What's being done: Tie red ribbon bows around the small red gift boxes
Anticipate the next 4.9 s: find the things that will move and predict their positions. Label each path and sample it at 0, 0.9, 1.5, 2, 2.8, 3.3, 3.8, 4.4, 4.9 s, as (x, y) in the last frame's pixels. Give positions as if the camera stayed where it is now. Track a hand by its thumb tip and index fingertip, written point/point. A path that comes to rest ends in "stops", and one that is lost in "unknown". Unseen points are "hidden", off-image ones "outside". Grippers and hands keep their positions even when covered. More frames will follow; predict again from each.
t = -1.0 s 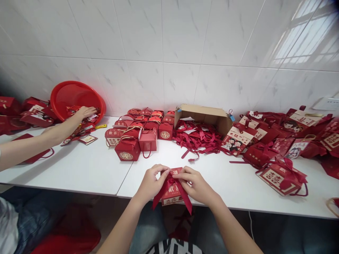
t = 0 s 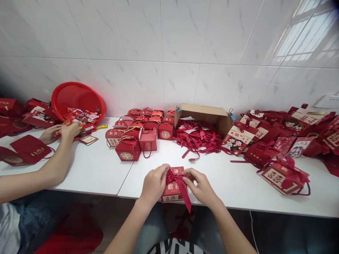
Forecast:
red gift box with ribbon bow: (173, 186) (174, 183) (175, 183) (175, 185) (177, 183) (178, 184) (178, 183) (247, 174) (269, 165)
left hand: (167, 170)/(171, 170) (168, 167)/(169, 172) (175, 174)/(171, 173) (175, 174)/(171, 173) (171, 166)/(173, 170) (173, 167)/(173, 170) (154, 172)/(155, 171) (156, 172)/(156, 172) (151, 170)/(148, 166)
right hand: (184, 177)/(182, 176) (185, 174)/(188, 180) (184, 176)/(186, 183) (187, 175)/(191, 182) (188, 176)/(193, 184) (191, 177)/(194, 186) (189, 204)/(194, 166) (244, 181)/(257, 169) (268, 180)/(284, 179)

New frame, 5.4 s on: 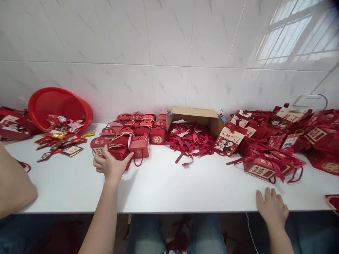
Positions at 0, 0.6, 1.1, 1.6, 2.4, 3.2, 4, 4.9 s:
red gift box with red and gold handles: (119, 155) (157, 180) (170, 177) (170, 177) (170, 177) (170, 177) (170, 177) (167, 185)
long red ribbon: hidden hidden (193, 152) (215, 153) (174, 228) (193, 224) (199, 210) (210, 200)
red decorative knot with tail: hidden (188, 163) (188, 163) (210, 161) (213, 195) stops
left hand: (133, 152)/(107, 147) (149, 192)/(145, 174) (151, 193)/(155, 185) (151, 192)/(155, 184) (181, 239)/(180, 208) (134, 213)/(125, 234) (159, 183)/(158, 186) (124, 187)/(124, 191)
right hand: (259, 191)/(266, 187) (229, 182)/(233, 178) (191, 151)/(191, 152) (224, 142)/(224, 148) (180, 234)/(179, 237) (260, 229)/(264, 234) (181, 180)/(181, 171) (205, 173)/(207, 178)

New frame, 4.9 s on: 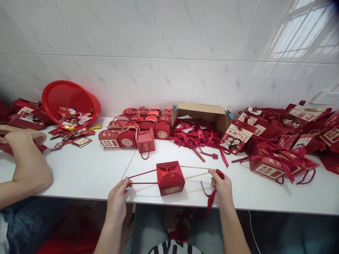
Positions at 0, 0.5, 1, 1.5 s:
red gift box with red and gold handles: (171, 179) (174, 181) (181, 189) (191, 198)
long red ribbon: (213, 195) (217, 196) (221, 209) (221, 229)
left hand: (129, 178)/(130, 182) (132, 174)/(132, 178) (165, 170)/(176, 164) (184, 192)/(196, 175)
right hand: (209, 169)/(211, 174) (215, 170)/(216, 174) (213, 175)/(198, 172) (211, 189)/(194, 177)

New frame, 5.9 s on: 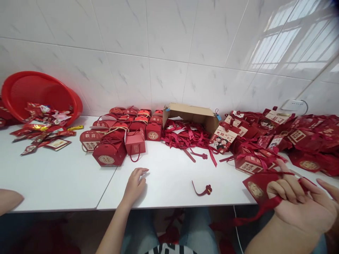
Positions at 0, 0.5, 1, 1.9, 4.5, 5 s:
long red ribbon: hidden hidden (262, 210) (176, 205) outside (182, 219)
left hand: (142, 179)/(148, 172) (142, 180)/(148, 172) (143, 179)/(148, 171) (144, 209)/(137, 229) (77, 247)/outside (131, 208)/(121, 235)

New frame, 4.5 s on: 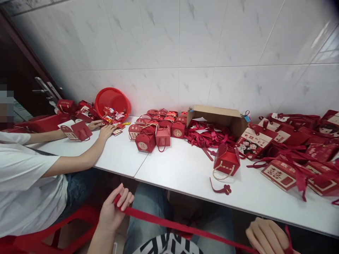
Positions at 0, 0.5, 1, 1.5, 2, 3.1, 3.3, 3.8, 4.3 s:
red gift box with red and gold handles: (227, 160) (227, 160) (224, 157) (229, 160) (198, 160) (182, 170) stops
long red ribbon: (188, 229) (194, 196) (195, 187) (204, 192) (190, 186) (208, 185) (205, 178) (199, 189) (189, 188)
left hand: (127, 186)/(118, 201) (157, 177)/(149, 192) (168, 180)/(162, 197) (173, 180)/(168, 197) (166, 175)/(165, 177) (177, 173)/(174, 148) (181, 170)/(181, 158) (175, 169)/(178, 160) (179, 165)/(182, 166)

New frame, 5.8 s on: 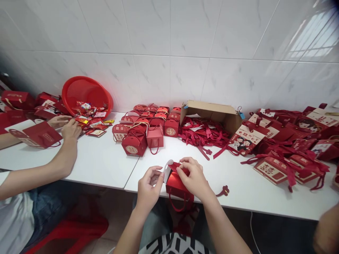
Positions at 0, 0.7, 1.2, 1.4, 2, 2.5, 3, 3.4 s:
long red ribbon: (183, 215) (185, 210) (169, 169) (166, 169) (166, 174) (166, 169) (165, 171) (165, 172)
left hand: (164, 175)/(162, 171) (166, 175)/(168, 170) (162, 176)/(165, 168) (152, 177)/(152, 170) (163, 186)/(167, 189) (154, 169)/(157, 171) (153, 174)/(154, 174) (148, 177)/(149, 175)
right hand: (178, 168)/(177, 174) (174, 171)/(175, 178) (177, 169)/(175, 172) (195, 168)/(191, 167) (195, 198)/(189, 199) (198, 190)/(204, 177) (203, 182)/(208, 179) (206, 174)/(206, 175)

